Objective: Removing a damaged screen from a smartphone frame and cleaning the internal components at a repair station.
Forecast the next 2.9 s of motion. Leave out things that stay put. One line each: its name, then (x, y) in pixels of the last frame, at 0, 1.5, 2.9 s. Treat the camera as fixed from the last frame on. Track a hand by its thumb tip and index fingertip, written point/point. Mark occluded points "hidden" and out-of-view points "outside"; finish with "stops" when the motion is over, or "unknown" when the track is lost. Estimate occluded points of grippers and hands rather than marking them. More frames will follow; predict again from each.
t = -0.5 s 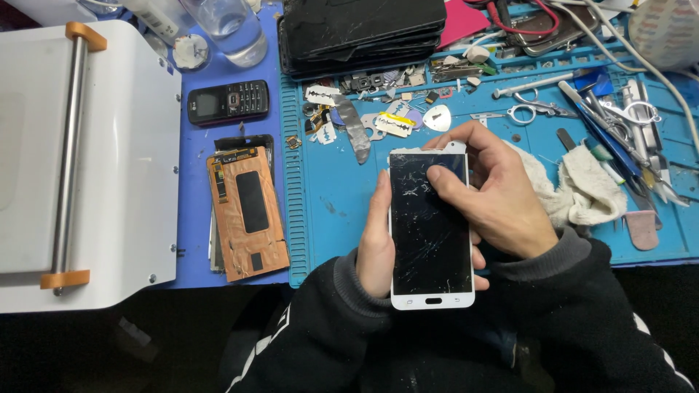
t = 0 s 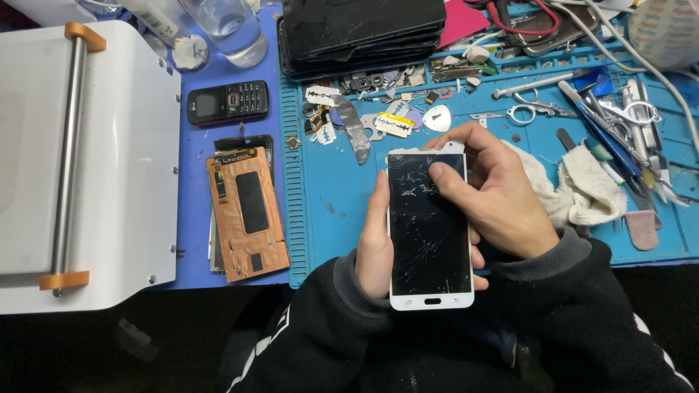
left hand: (377, 169)/(468, 183) (375, 171)/(470, 191) (358, 174)/(454, 186)

